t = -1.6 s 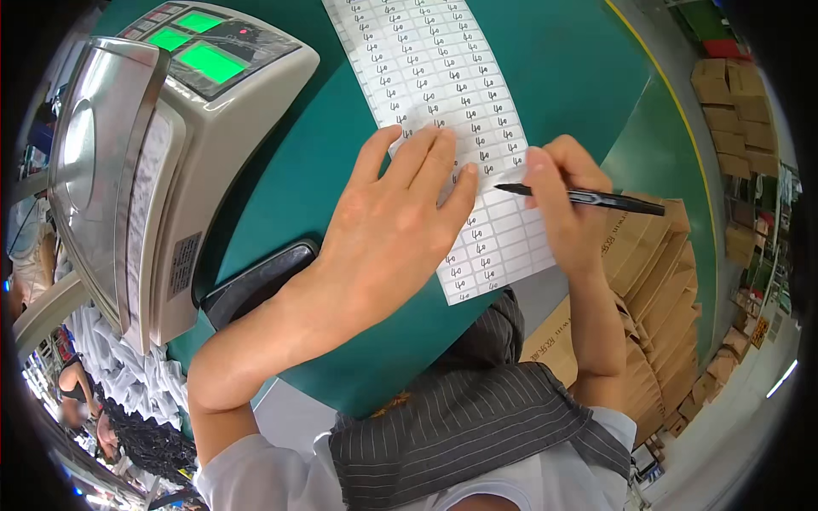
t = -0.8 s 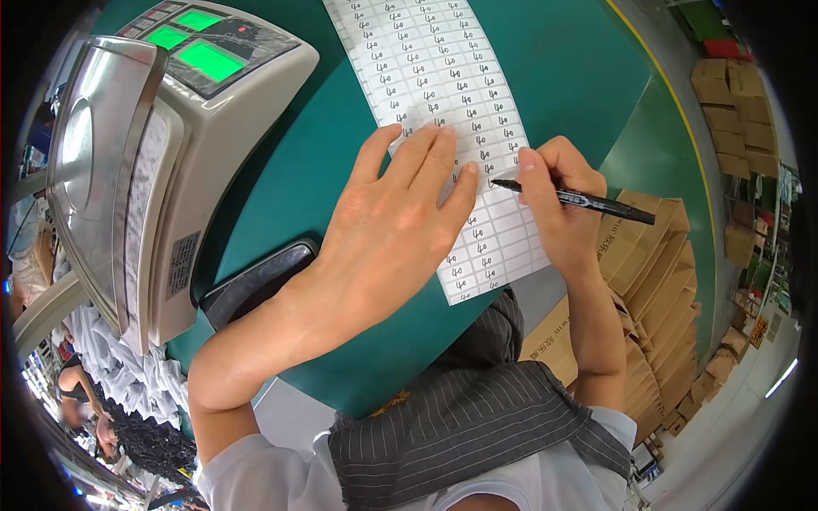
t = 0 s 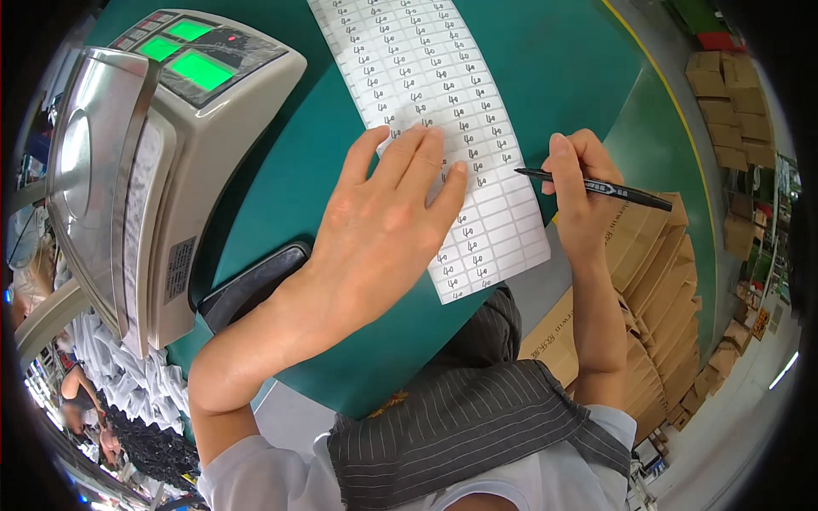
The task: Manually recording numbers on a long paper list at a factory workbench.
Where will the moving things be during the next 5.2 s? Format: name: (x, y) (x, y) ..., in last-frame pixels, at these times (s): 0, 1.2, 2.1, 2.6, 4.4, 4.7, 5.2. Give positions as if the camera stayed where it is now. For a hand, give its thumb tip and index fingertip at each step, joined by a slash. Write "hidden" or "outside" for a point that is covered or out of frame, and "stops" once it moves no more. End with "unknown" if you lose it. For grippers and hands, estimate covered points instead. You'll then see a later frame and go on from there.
black marker pen: (596, 187) (595, 190) (579, 206) (569, 211) (602, 206) stops
left hand: (412, 198)/(461, 166) (406, 201)/(458, 168) (402, 205)/(467, 183) (403, 214)/(463, 194) (408, 217)/(463, 195) stops
right hand: (553, 133)/(557, 166) (545, 136)/(556, 169) (533, 157)/(537, 187) (512, 163)/(527, 186) (559, 152)/(561, 182) (546, 153)/(552, 180) (550, 151)/(558, 180)

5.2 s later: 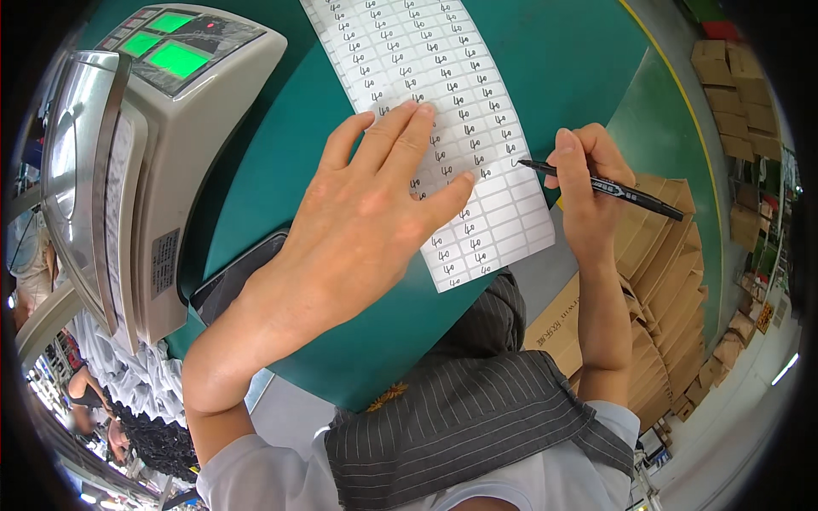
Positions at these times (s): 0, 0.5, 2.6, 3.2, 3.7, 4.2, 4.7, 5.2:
black marker pen: (603, 185) (603, 184) (584, 203) (600, 200) (600, 203) (604, 203) (641, 222) (568, 275)
long white label sheet: (440, 112) (440, 112) (440, 112) (440, 112) (440, 112) (440, 112) (440, 112) (429, 91)
right hand: (552, 127)/(561, 159) (552, 125)/(562, 160) (527, 152)/(541, 180) (556, 145)/(561, 174) (548, 149)/(561, 179) (559, 145)/(569, 180) (624, 176)/(617, 172) (543, 215)/(562, 197)

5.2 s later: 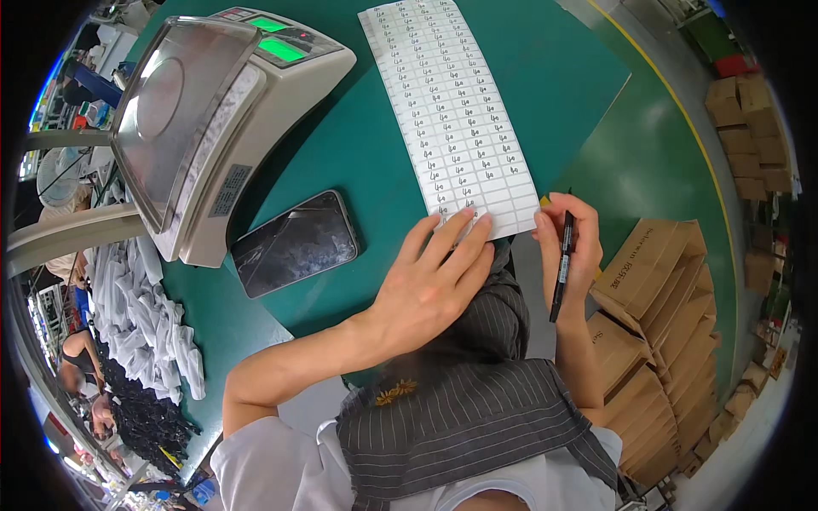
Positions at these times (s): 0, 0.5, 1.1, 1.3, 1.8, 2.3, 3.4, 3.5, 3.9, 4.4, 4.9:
black marker pen: (562, 263) (617, 199) (565, 149) (567, 156) (556, 154) (560, 152) (579, 147) (580, 147) (582, 144) (585, 153) (563, 165)
long white label sheet: (451, 107) (442, 82) stops
left hand: (461, 277)/(483, 250) (481, 231)/(499, 198) (478, 213)/(491, 174) (479, 216)/(493, 174) unknown
right hand: (539, 211)/(554, 195) (591, 140)/(577, 125) (522, 113)/(532, 136) (518, 119)/(533, 144) (510, 121)/(526, 142) (515, 118)/(530, 143) (539, 110)/(549, 136) (541, 110)/(550, 137) (544, 106)/(553, 135) (553, 111)/(558, 140) (519, 129)/(534, 155)

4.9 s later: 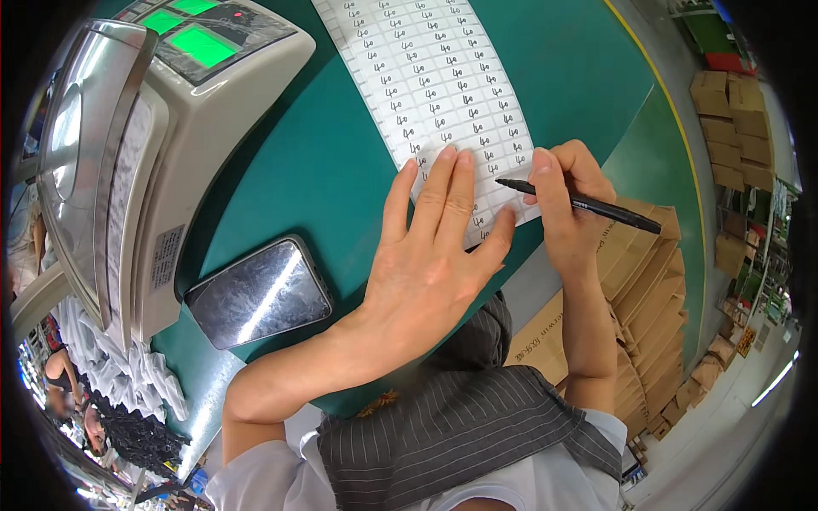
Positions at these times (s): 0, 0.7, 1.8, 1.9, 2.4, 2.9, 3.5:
black marker pen: (580, 202) (585, 201) (600, 197) (604, 197) (604, 196) (624, 201) (624, 219)
right hand: (533, 148)/(546, 180) (536, 147)/(550, 182) (564, 142)/(567, 172) (565, 141)/(569, 173) (570, 140)/(573, 174) (595, 148)/(589, 175) (604, 164)/(596, 186)

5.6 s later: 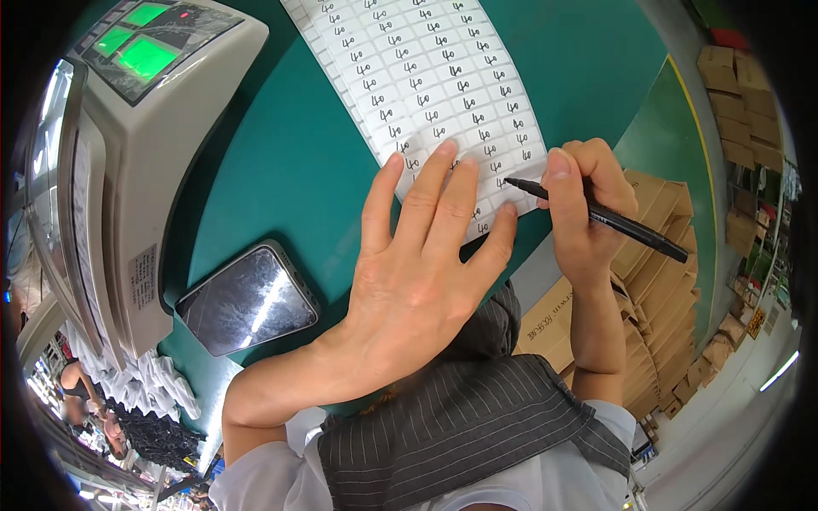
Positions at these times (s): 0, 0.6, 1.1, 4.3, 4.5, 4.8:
black marker pen: (598, 213) (615, 204) (619, 206) (596, 243) stops
right hand: (545, 149)/(557, 180) (576, 140)/(578, 168) (581, 139)/(586, 172) (545, 185)/(558, 212) stops

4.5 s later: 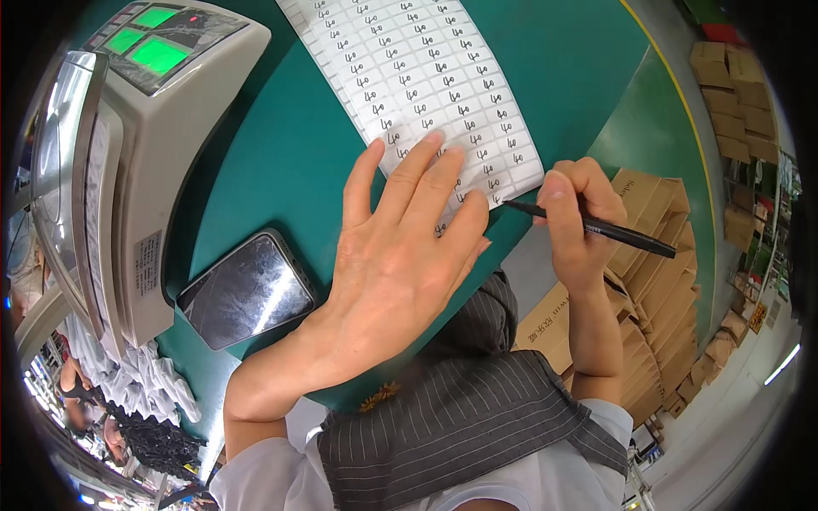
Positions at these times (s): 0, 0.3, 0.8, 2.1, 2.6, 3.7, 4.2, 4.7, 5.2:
black marker pen: (592, 225) (587, 223) (613, 199) (612, 198) (623, 194) (609, 206) (612, 204) (611, 204) (617, 201)
right hand: (533, 173)/(548, 199) (537, 168)/(550, 194) (578, 144)/(576, 170) (566, 138)/(573, 172) (588, 137)/(584, 168) (571, 152)/(573, 181) (572, 149)/(577, 181) stops

